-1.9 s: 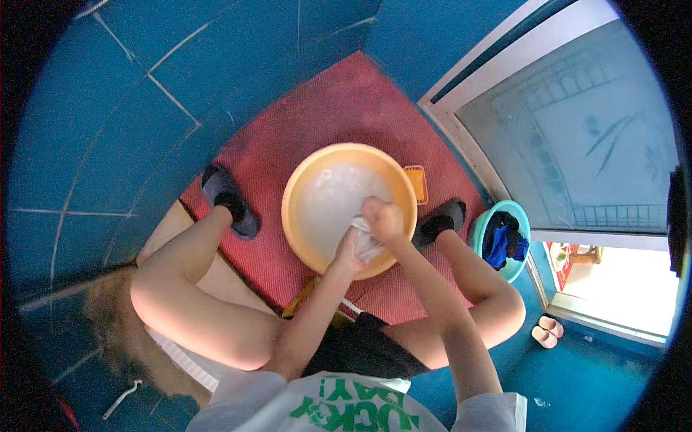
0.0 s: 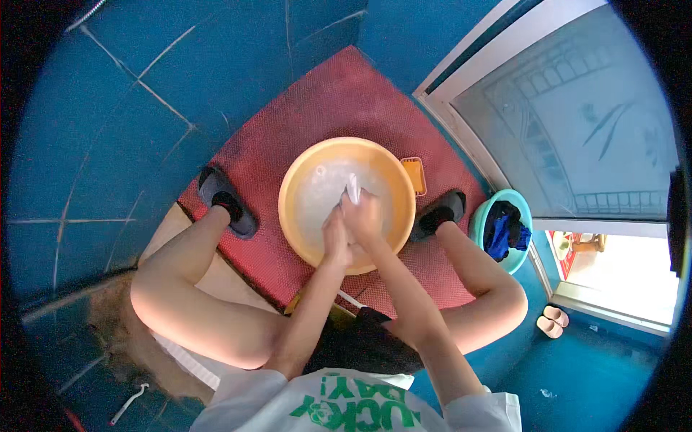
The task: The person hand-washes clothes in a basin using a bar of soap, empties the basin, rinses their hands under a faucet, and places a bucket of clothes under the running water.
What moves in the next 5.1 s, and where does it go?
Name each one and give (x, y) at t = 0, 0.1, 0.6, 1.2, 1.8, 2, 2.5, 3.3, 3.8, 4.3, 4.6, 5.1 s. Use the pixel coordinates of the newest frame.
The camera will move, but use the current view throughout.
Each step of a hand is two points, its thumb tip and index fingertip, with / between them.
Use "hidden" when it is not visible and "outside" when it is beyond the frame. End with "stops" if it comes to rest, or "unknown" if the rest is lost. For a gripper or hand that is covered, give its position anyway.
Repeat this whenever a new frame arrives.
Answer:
small white garment: (353, 194) (325, 230) (343, 203) (340, 207) (326, 233) (348, 215) (352, 207) (348, 223) (347, 212) (336, 214) (347, 215) (341, 210)
left hand: (333, 210)/(340, 210) (335, 211)/(336, 210) (326, 211)/(341, 210) (329, 209)/(344, 210) (328, 211)/(336, 213) (332, 202)/(343, 201) (309, 190)/(323, 188) (320, 201)/(333, 196) (325, 187)/(332, 190) (327, 186)/(336, 187) (319, 186)/(325, 190) (330, 198)/(338, 193)
right hand: (330, 229)/(337, 227) (326, 236)/(332, 231) (336, 225)/(341, 221) (331, 225)/(340, 223) (329, 231)/(331, 227) (351, 195)/(350, 194) (393, 189)/(383, 185) (370, 203)/(356, 205) (377, 210)/(365, 209) (343, 232)/(331, 230) (373, 213)/(367, 212) (349, 204)/(344, 202)

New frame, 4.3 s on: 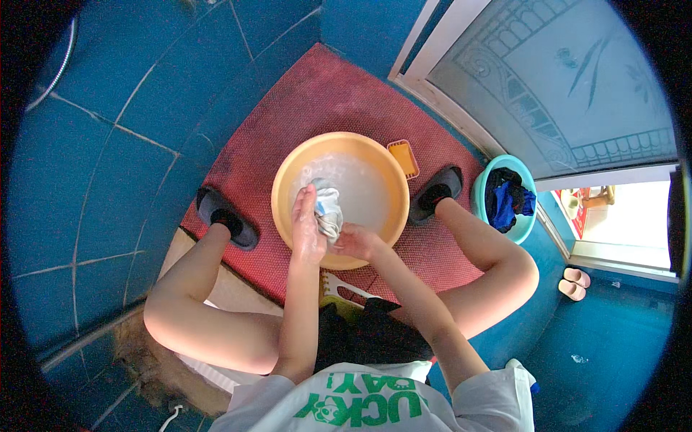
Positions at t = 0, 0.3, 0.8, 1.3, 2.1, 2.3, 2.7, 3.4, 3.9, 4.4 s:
small white garment: (328, 212) (339, 210) (330, 207) (341, 223) (344, 232) (348, 207) (339, 222) (341, 221) (339, 231) (337, 242)
left hand: (308, 187)/(319, 185) (301, 188)/(309, 190) (318, 197)/(326, 190) (324, 192)/(340, 196) (328, 205)/(336, 207) (345, 198)/(347, 196) (334, 228)/(334, 220) (324, 218)/(315, 214) (317, 220)/(314, 221) (326, 215)/(310, 215)
right hand: (340, 228)/(329, 227) (367, 204)/(361, 203) (336, 199)/(332, 198) (347, 198)/(349, 204) (337, 192)/(338, 195) (362, 166)/(359, 179) (368, 190)/(363, 201) (360, 217)/(367, 205) (363, 222)/(363, 219) (343, 221)/(345, 218)

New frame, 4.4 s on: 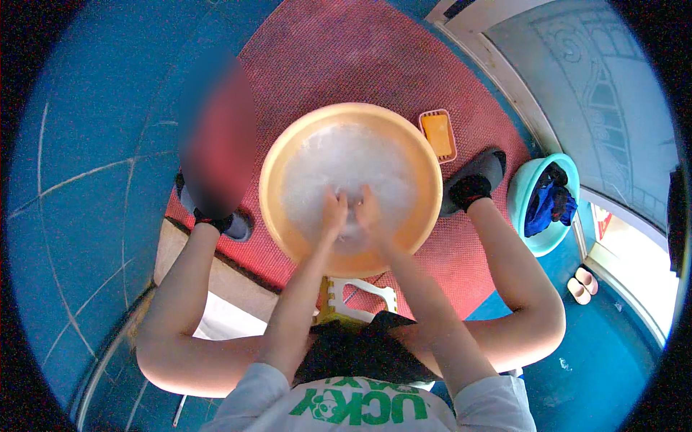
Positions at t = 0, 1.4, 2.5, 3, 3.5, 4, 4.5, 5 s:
small white garment: (350, 219) (358, 209) (348, 200) (346, 200) (335, 230) (345, 214) (344, 206) (438, 162)
left hand: (339, 188)/(319, 183) (338, 210)/(332, 193) (344, 195)/(347, 184) (331, 195)/(338, 185) (337, 209)/(351, 215) (345, 210)/(345, 196) (336, 201)/(344, 185) (294, 187)/(300, 181)
right hand: (358, 195)/(361, 190) (384, 187)/(383, 192) (332, 224)/(345, 183) (358, 199)/(361, 185) (339, 204)/(330, 195) (346, 218)/(350, 212) (341, 222)/(346, 215) (427, 173)/(427, 155)

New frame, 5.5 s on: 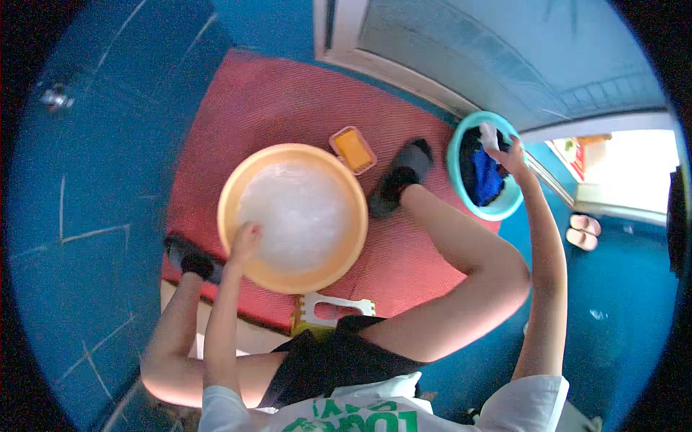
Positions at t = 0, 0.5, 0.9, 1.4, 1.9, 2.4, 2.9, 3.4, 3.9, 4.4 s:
yellow plastic basin: (293, 218) (293, 218) (300, 219) (307, 225) (310, 236) (314, 240) (314, 243) (316, 247) (320, 251) (321, 252)
left hand: (257, 234)/(259, 227) (243, 184)/(235, 172) (246, 171)/(239, 175) (254, 173)/(247, 174) (251, 180)/(249, 180) (258, 183)/(256, 182) (266, 188)/(265, 188) (273, 194)/(272, 195) (279, 202)/(278, 200) (282, 210)/(280, 208)
right hand: (488, 152)/(514, 134) (425, 135)/(429, 116) (443, 125)/(443, 107) (423, 115)/(424, 89) (406, 134)/(400, 82) (387, 167)/(384, 102) (388, 211)/(380, 188) (387, 205)/(378, 181) stops

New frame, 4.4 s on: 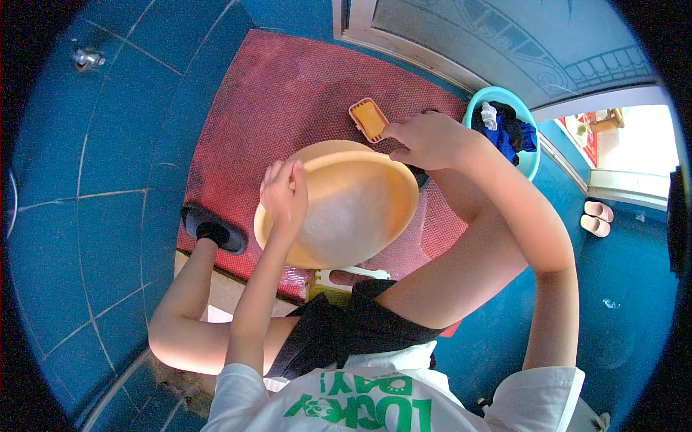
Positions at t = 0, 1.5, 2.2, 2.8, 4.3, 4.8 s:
yellow plastic basin: (336, 205) (349, 219) (310, 193) (283, 178) (281, 187) (257, 158)
left hand: (299, 166)/(297, 165) (356, 250)/(337, 241) (287, 234)/(292, 230) (244, 231)/(237, 240) (218, 232)/(214, 211) (181, 237)/(170, 206)
right hand: (396, 158)/(393, 136) (408, 159)/(401, 139) (410, 153)/(401, 135) (408, 151)/(402, 134) (416, 131)/(415, 104) (357, 149)/(351, 140)

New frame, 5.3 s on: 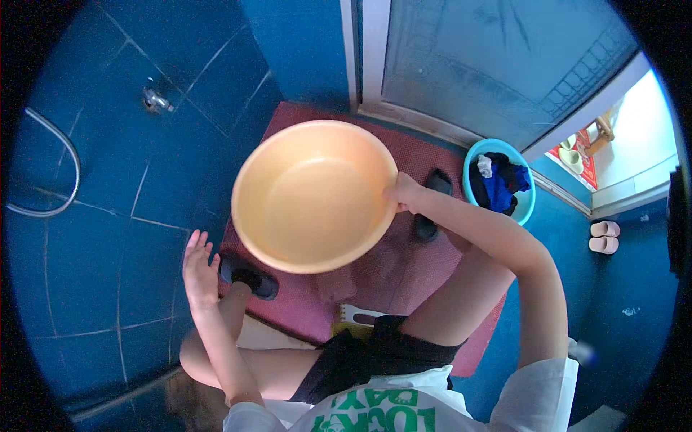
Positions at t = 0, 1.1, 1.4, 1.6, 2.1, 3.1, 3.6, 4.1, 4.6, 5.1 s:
yellow plastic basin: (316, 197) (306, 177) (295, 187) (288, 181) stops
chrome faucet handle: (154, 100) (154, 100) (166, 97) (166, 90) (176, 87) (179, 72) hidden hidden hidden hidden
left hand: (199, 248)/(198, 232) (190, 222)/(196, 215) (163, 98)/(158, 89) (160, 78)/(162, 77) (172, 62)/(164, 71) (245, 144)/(249, 147) (264, 157)/(269, 159) (266, 186)/(273, 185) (271, 181)/(276, 182) (287, 158)/(290, 164)
right hand: (380, 194)/(375, 186) (352, 198)/(350, 192) (336, 216)/(334, 213) (330, 214)/(330, 220) (331, 222)/(331, 227) (256, 157)/(254, 159) (273, 192)/(272, 195) (271, 164)/(269, 170) (267, 165)/(267, 170) (326, 201)/(328, 206)

